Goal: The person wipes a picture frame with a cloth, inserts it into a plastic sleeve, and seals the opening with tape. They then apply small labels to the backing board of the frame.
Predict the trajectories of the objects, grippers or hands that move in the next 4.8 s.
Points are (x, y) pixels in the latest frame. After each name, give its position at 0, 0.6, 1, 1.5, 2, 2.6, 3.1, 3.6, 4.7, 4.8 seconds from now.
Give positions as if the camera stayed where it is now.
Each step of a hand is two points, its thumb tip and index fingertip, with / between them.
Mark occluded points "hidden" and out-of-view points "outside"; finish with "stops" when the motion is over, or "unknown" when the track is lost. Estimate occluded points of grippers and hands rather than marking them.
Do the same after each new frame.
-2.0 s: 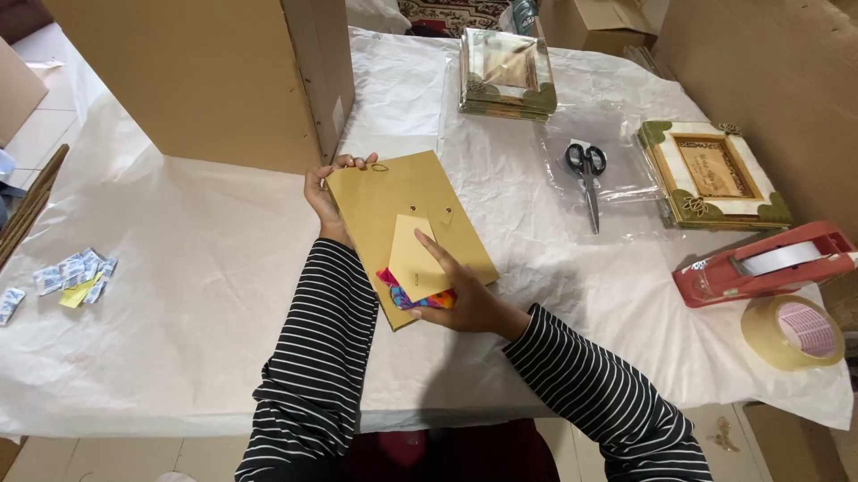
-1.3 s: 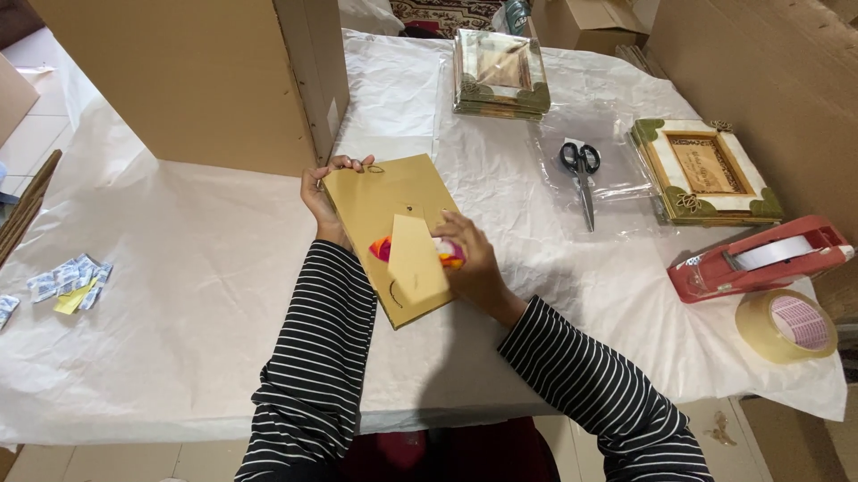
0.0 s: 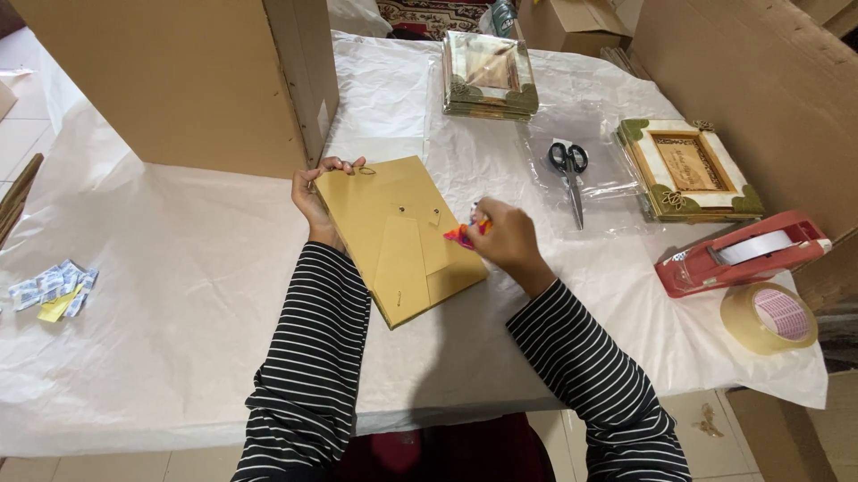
green and white picture frame with tan backing: (399, 238) (395, 240) (396, 240) (393, 240) (392, 241) (391, 240) (390, 242) (406, 242) (421, 238) (421, 238)
multicolored cloth: (465, 232) (450, 266) (455, 263) (454, 263) (446, 267) (446, 268) (445, 269) (458, 251) (490, 252) (490, 252)
left hand: (312, 172)/(338, 166) (310, 173)/(336, 166) (311, 174)/(338, 166) (309, 174)/(336, 166) (308, 176)/(335, 167) (307, 175)/(336, 168) (307, 177)/(336, 168) (317, 183)/(347, 168) (332, 189)/(362, 163) (333, 189)/(361, 161)
right hand: (471, 228)/(480, 223) (441, 273)/(447, 263) (452, 268)/(456, 258) (449, 259)/(445, 240) (447, 247)/(435, 232) (448, 248)/(435, 232) (449, 248)/(435, 232) (454, 225)/(442, 210) (473, 235)/(476, 219) (475, 234)/(477, 220)

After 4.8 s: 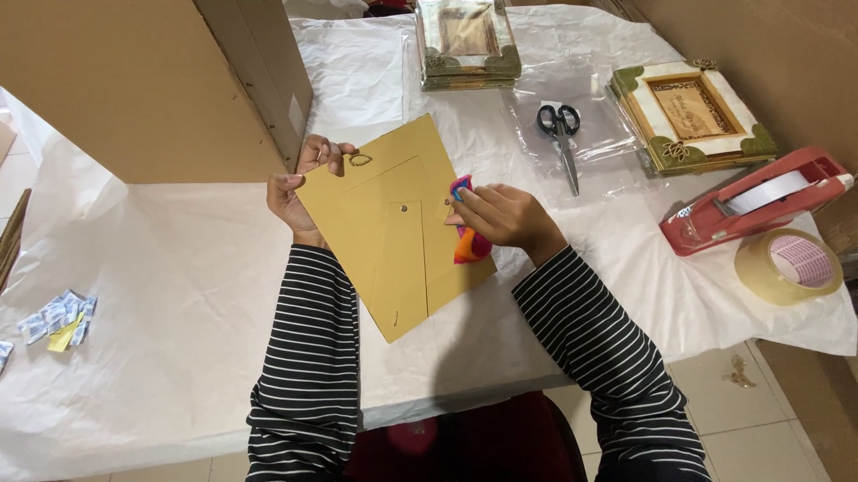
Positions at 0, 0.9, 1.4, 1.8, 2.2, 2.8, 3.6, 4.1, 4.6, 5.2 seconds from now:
multicolored cloth: (468, 233) (474, 231) (474, 232) (474, 232) (474, 232) (469, 244) (443, 234) (430, 268) (425, 278) (411, 302)
right hand: (450, 217)/(451, 202) (453, 216)/(447, 200) (463, 210)/(448, 204) (462, 208)/(446, 204) (452, 216)/(449, 201) (440, 221)/(447, 197) (450, 208)/(438, 197) (414, 256)/(392, 236) (411, 268)/(386, 253) (387, 369)/(359, 364)

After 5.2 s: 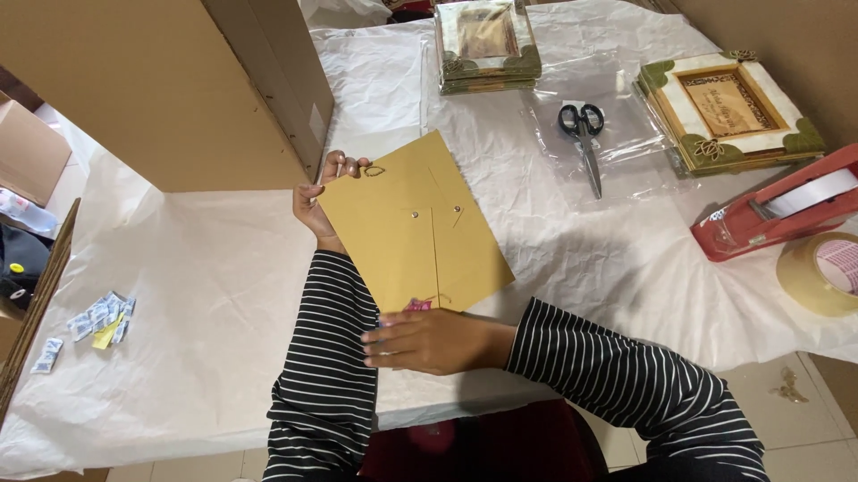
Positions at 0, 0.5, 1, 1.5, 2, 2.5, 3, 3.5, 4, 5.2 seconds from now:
green and white picture frame with tan backing: (414, 234) (415, 237) (416, 238) (416, 237) (435, 249) (435, 248) (434, 251) (408, 225) stops
multicolored cloth: (418, 307) (429, 266) (445, 249) (482, 210) (435, 196) (474, 182) (495, 214) (453, 217) (465, 225) (465, 235)
left hand: (315, 196)/(340, 161) (318, 195)/(344, 159) (318, 194)/(346, 159) (316, 194)/(345, 158) (338, 196)/(372, 161) (338, 196)/(370, 162) (338, 189)/(366, 166) (305, 185)/(317, 178) (315, 176)/(320, 181) (317, 179)/(318, 184)
right hand: (394, 372)/(366, 366) (414, 263)/(394, 233) (434, 231)/(425, 190) (481, 188)/(484, 181) (456, 214)/(435, 209) (487, 183)/(466, 165) (498, 189)/(483, 197) (466, 220)/(444, 220) (469, 202)/(443, 198) (448, 218)/(452, 212)

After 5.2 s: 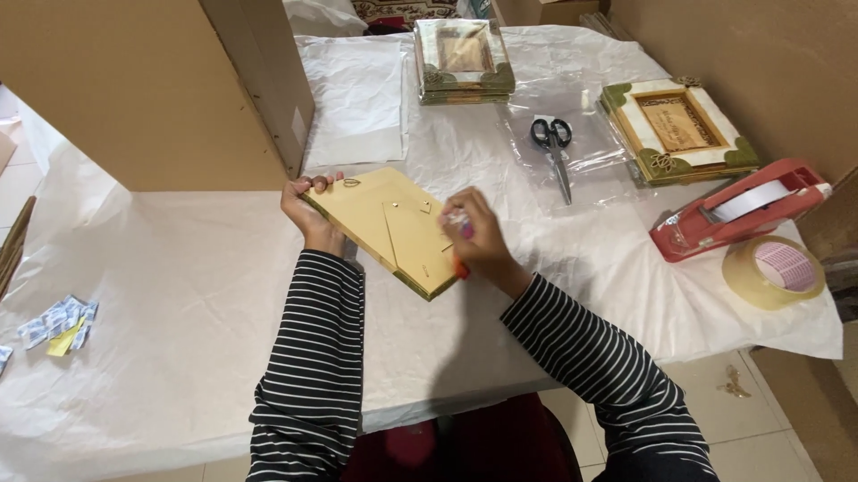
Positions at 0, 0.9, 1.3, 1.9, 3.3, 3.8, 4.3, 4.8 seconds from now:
green and white picture frame with tan backing: (393, 229) (404, 228) (403, 230) (405, 227) (431, 203) (432, 198) (431, 197) (424, 198)
multicolored cloth: (460, 238) (536, 213) (598, 210) (599, 204) (599, 204) (607, 207) (590, 166) (483, 176)
left hand: (308, 182)/(308, 188) (311, 186)/(311, 189) (313, 186)/(312, 189) (311, 183)/(310, 192) (364, 163)/(367, 170) (369, 162)/(366, 169) (363, 164)/(366, 170) (356, 169)/(362, 173)
right hand: (441, 222)/(445, 217) (541, 176)/(542, 169) (592, 167)/(592, 170) (502, 186)/(500, 167) (490, 162)/(492, 163) (549, 158)/(566, 155) (601, 153)/(611, 150) (494, 168)/(487, 154)

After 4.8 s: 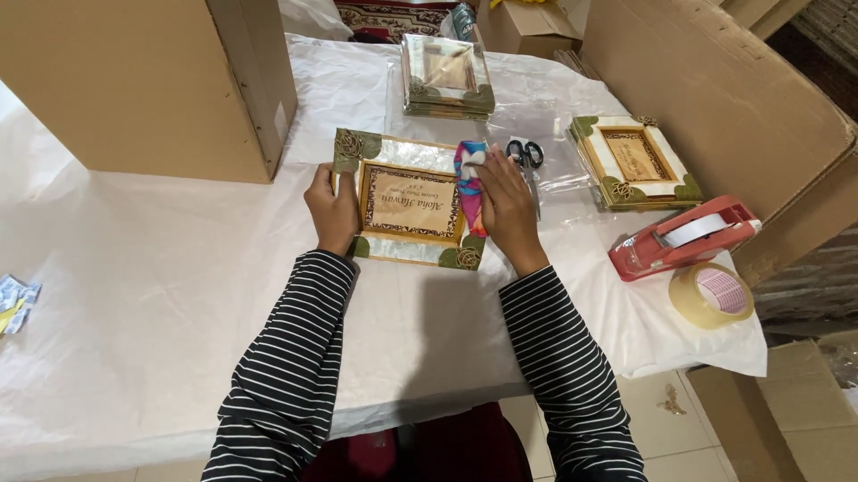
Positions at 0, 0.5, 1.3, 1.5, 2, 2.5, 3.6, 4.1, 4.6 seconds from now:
green and white picture frame with tan backing: (410, 202) (421, 204) (441, 206) (439, 192) (465, 195) (461, 196) (462, 192) stops
multicolored cloth: (471, 185) (543, 168) (554, 162) (534, 166) (406, 209) (407, 225) (411, 240) (432, 221) (445, 222)
left hand: (346, 169)/(351, 172) (350, 172)/(357, 172) (369, 170)/(377, 170) (370, 170)/(375, 170) (401, 197)/(404, 189) (396, 195)/(391, 183) (400, 189)/(394, 175) (417, 189)/(392, 178) (416, 186)/(392, 177)
right hand: (479, 180)/(473, 165) (547, 172)/(555, 154) (569, 164)/(576, 146) (557, 175)/(564, 162) (424, 218)/(411, 198) (415, 229)/(410, 231) (418, 244)/(423, 248) (445, 230)/(436, 228) (460, 233)/(458, 224)

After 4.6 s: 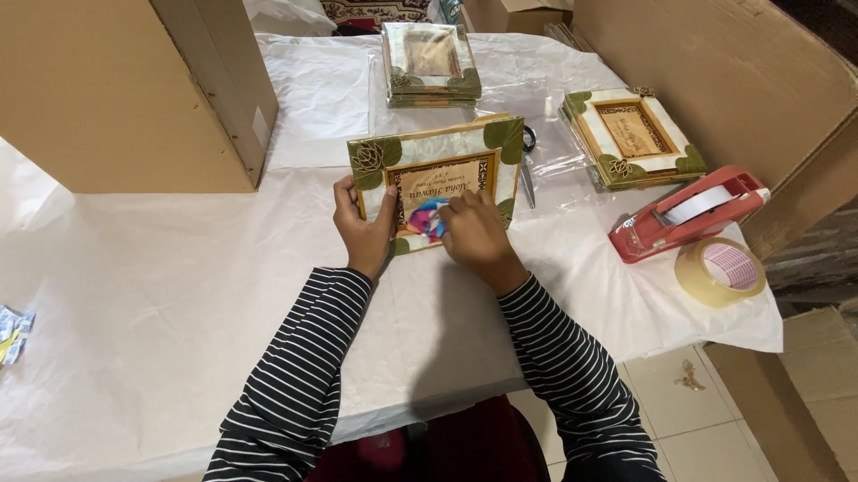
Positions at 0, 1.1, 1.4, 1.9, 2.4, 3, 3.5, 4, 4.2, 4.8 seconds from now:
green and white picture frame with tan backing: (437, 185) (438, 185) (441, 186) (441, 186) (438, 187) (423, 182) (412, 182) stops
multicolored cloth: (429, 220) (418, 189) (403, 201) (408, 230) (470, 186) (589, 196) (605, 209) stops
black-handled scissors: (526, 163) (526, 163) (526, 163) (526, 163) (526, 163) (526, 163) (530, 163) (536, 164) (541, 159) (576, 151)
left hand: (391, 186)/(366, 178) (386, 192)/(366, 181) (389, 192)/(366, 181) (401, 192)/(365, 179) (400, 192)/(363, 179) (390, 181)/(350, 171) (376, 180)/(340, 170) stops
right hand: (445, 229)/(442, 220) (427, 205)/(429, 180) (399, 227)/(394, 205) (418, 232)/(416, 227) (480, 193)/(486, 188) (623, 167)/(614, 177) (519, 186)/(535, 178) (522, 187)/(530, 187) (532, 184)/(532, 187) (563, 154)/(568, 157)

